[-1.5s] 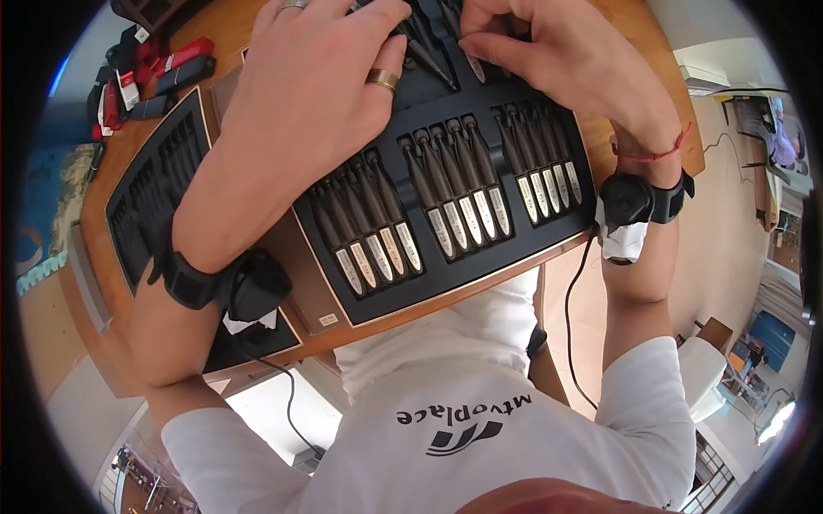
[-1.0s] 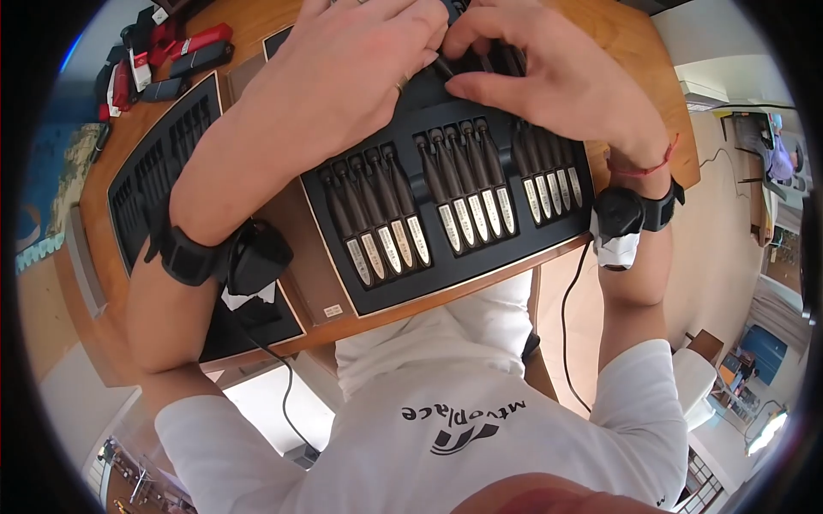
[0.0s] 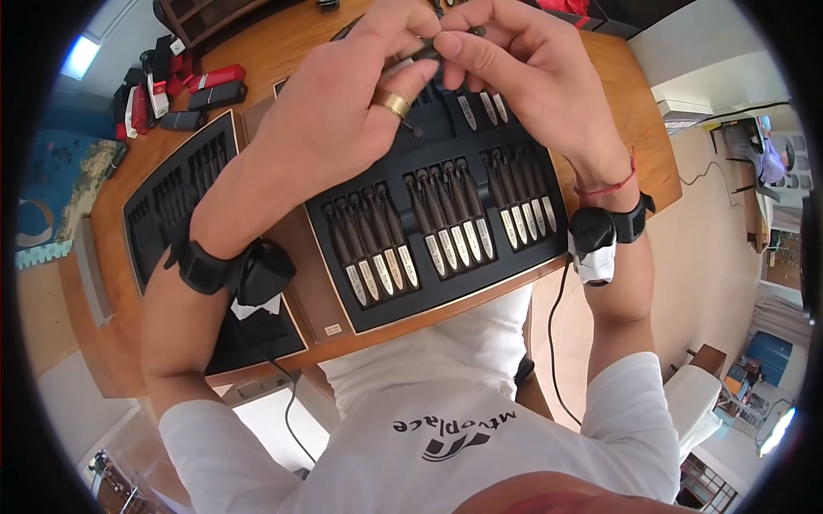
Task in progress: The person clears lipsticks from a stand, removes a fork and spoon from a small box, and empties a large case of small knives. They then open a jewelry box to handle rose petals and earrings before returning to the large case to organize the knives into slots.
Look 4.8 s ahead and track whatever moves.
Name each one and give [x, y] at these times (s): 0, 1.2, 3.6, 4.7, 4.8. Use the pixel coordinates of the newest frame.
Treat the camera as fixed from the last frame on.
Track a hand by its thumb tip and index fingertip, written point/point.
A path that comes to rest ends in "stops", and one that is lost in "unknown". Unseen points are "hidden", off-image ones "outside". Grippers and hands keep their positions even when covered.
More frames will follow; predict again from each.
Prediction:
small dark-handled knife: [431, 51] [471, 92] hidden [471, 95] [471, 95]
small dark-handled knife: [406, 122] [391, 114] hidden [327, 138] [323, 139]
left hand: [420, 66]/[427, 35] [373, 72]/[323, 48] [514, 110]/[507, 91] [291, 131]/[311, 103] [291, 133]/[303, 109]
right hand: [447, 32]/[437, 38] [468, 71]/[473, 71] [569, 10]/[555, 17] [460, 31]/[466, 41] [457, 34]/[463, 43]

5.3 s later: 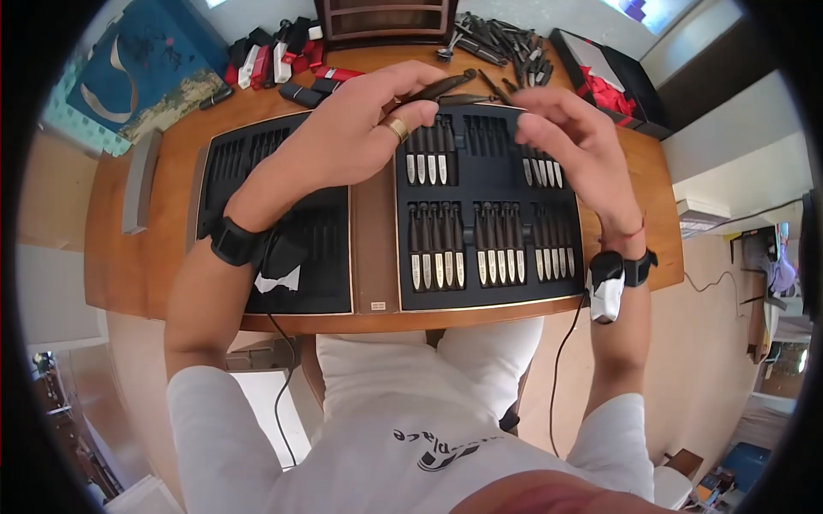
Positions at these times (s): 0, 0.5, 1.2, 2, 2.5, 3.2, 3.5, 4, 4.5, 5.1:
small dark-handled knife: [444, 86] [550, 107] [516, 140] [508, 160] [509, 161] [509, 165] [508, 163] stops
small dark-handled knife: [450, 99] [488, 99] [484, 112] [493, 159] [496, 161] [491, 154] stops
left hand: [435, 109]/[439, 98] [498, 119]/[456, 142] [474, 123]/[466, 120] [488, 174]/[487, 151] [489, 166]/[482, 153] [498, 179]/[494, 134] [495, 180]/[489, 130] [462, 137]/[472, 99] [434, 161]/[443, 127] [448, 160]/[449, 119]
right hand: [525, 118]/[514, 105] [541, 112]/[530, 108] [524, 134]/[521, 113] [515, 142]/[523, 123] [519, 143]/[523, 133] [517, 153]/[515, 131] [517, 154]/[515, 133] [516, 173]/[510, 144] [515, 178]/[510, 145] [513, 169]/[513, 146]

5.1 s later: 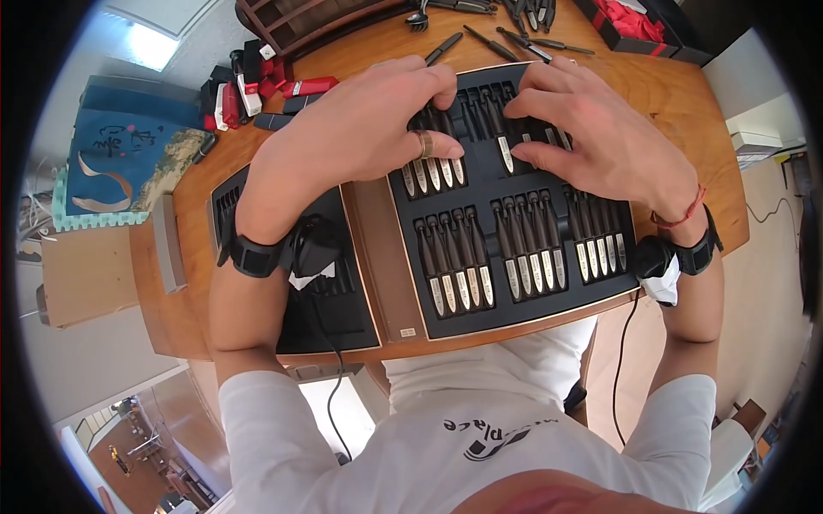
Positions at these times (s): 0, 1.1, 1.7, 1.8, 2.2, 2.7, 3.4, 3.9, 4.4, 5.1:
small dark-handled knife: [441, 49] [441, 49] [461, 27] [498, 57] [494, 139] [486, 147] [479, 147] stops
small dark-handled knife: [561, 46] [555, 45] hidden hidden hidden hidden [503, 76] [487, 136] stops
small dark-handled knife: [491, 44] [491, 44] [491, 44] [491, 44] [491, 44] [491, 44] [491, 44] [491, 44] [491, 44] [507, 59]
left hand: [447, 154]/[435, 104] [452, 121]/[436, 93] [448, 48]/[430, 58] [470, 71]/[460, 85] [485, 120]/[475, 120] [492, 141]/[471, 100] [482, 147]/[473, 75] [449, 130]/[478, 104] [439, 148]/[476, 111] [450, 148]/[482, 121]
right hand: [530, 147]/[523, 117] [579, 37]/[581, 33] [585, 34]/[594, 42] [586, 26]/[590, 31] [584, 37]/[604, 43] [574, 27]/[581, 33] [527, 92]/[527, 82] [505, 161]/[492, 132] [544, 54]/[550, 55] [485, 45]/[498, 35]

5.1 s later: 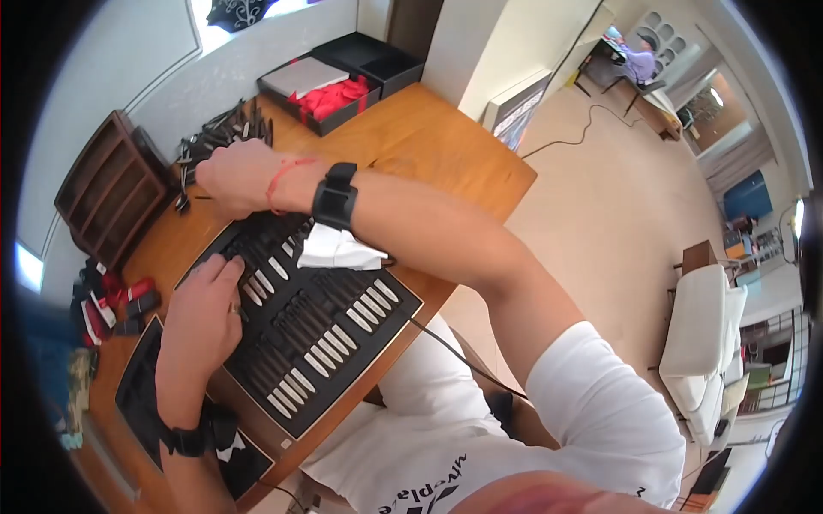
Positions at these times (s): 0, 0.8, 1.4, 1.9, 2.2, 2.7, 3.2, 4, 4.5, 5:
small dark-handled knife: [238, 209] [248, 229] [259, 235] [259, 267] [265, 272] [260, 261] stops
left hand: [228, 297]/[238, 267] [229, 286]/[227, 233] [230, 277]/[232, 231] [231, 285]/[242, 252] [232, 284]/[245, 252] [259, 294]/[242, 252] [255, 288]/[240, 249] [316, 321]/[297, 257] [311, 303]/[282, 239] [262, 308]/[242, 245]
right hand: [222, 204]/[231, 188] [243, 248]/[237, 236] [258, 247]/[248, 235] [268, 266]/[265, 252] [271, 270]/[272, 265] [260, 252]/[268, 238] [250, 179]/[270, 176] [249, 177]/[265, 179] [250, 163]/[268, 165] [256, 149]/[272, 150]

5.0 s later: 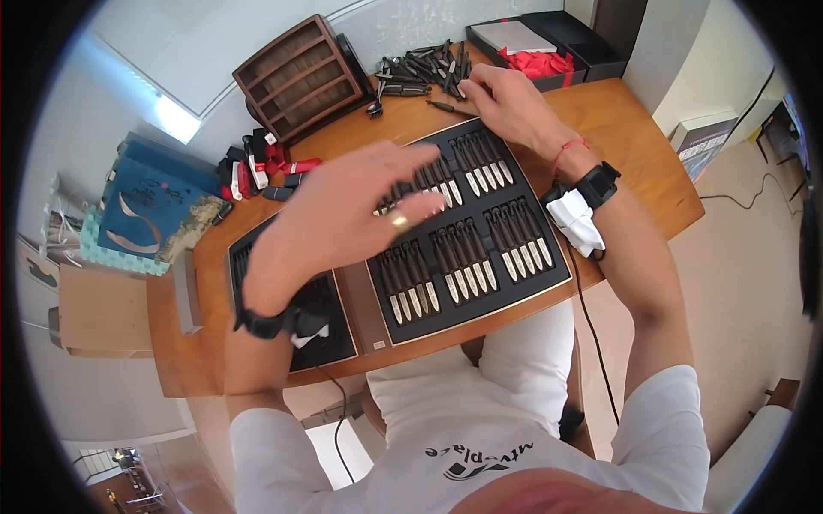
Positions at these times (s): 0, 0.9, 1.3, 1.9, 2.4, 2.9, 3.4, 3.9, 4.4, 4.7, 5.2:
large brown knife case with black trays: [370, 251] [370, 251] [367, 255] [420, 244] [556, 190] [534, 186] stops
small dark-handled knife: [450, 108] [450, 108] [450, 108] [450, 108] [450, 108] [443, 98] [378, 163] [378, 178] [378, 207] stops
left hand: [436, 212]/[437, 154] [327, 248]/[310, 220] [345, 257]/[335, 262] [388, 220]/[362, 244] [505, 171]/[513, 185] [420, 174]/[428, 174] [357, 136]/[364, 134] [378, 160]/[380, 156] [385, 183]/[384, 157] [383, 184]/[384, 155] [376, 188]/[386, 156]
right hand: [465, 84]/[478, 90] [449, 100]/[466, 101] [448, 97]/[461, 97] [502, 44]/[525, 52] [549, 118]/[561, 117] [454, 104]/[468, 95] [388, 165]/[397, 162] [391, 186]/[389, 176] [387, 218]/[386, 201] [398, 220]/[386, 204] [388, 167]/[386, 158]

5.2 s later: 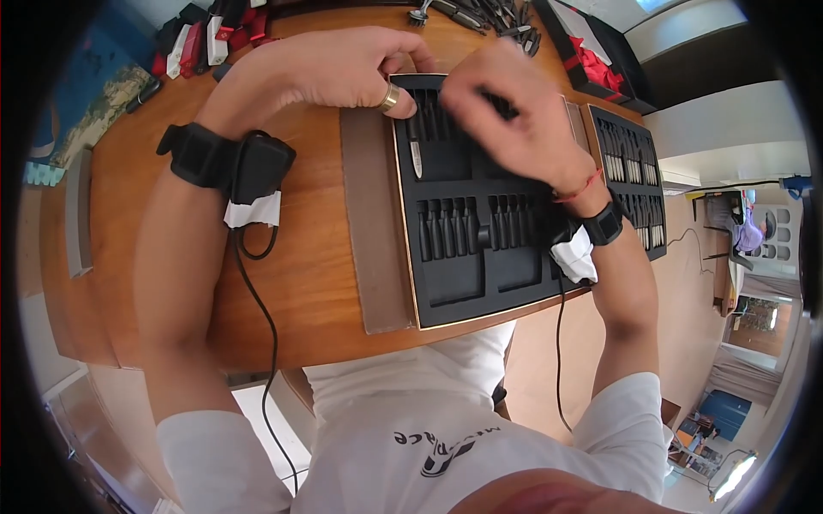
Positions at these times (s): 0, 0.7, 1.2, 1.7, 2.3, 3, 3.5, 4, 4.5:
bunch of small dark-handled knives: [482, 13] [482, 13] [482, 13] outside [566, 32] [509, 146] stops
left hand: [406, 115]/[422, 78] [411, 111]/[416, 78] [409, 114]/[416, 78] [413, 115]/[417, 76] [415, 117]/[420, 76] [412, 112]/[421, 80] [420, 96]/[420, 75] [421, 86]/[420, 73] [422, 84]/[420, 74]
right hand: [457, 101]/[459, 88] [472, 15]/[522, 5] [437, 1]/outside [479, 3]/outside [560, 43]/[555, 29] [561, 66]/[573, 60] [569, 63]/[563, 39] [553, 93]/[559, 70] [485, 65]/[494, 56]

